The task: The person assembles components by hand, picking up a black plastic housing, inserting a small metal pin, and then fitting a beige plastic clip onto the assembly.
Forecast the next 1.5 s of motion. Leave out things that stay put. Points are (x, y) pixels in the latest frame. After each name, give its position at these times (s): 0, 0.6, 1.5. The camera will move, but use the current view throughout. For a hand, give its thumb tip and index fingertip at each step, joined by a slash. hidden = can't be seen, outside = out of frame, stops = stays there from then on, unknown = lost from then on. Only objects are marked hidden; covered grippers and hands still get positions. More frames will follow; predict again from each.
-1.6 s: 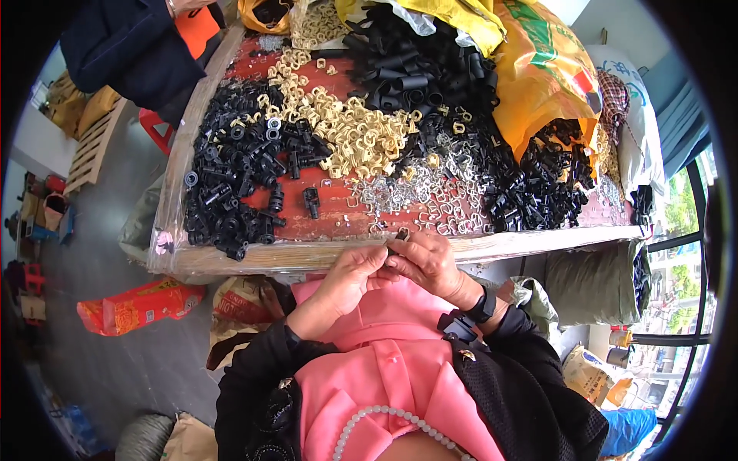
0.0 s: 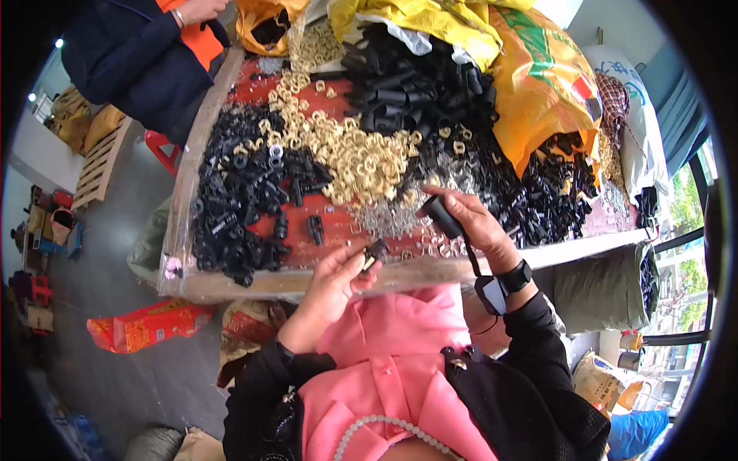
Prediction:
small black plastic assembly with beige clip: (372, 254) (382, 283) (379, 289)
black cylindrical housing with strap: (443, 217) (416, 283) (413, 291)
left hand: (356, 257)/(369, 250) (383, 287)/(385, 275) (393, 291)/(397, 283)
right hand: (450, 196)/(426, 191) (409, 242)/(390, 271) (408, 253)/(390, 277)

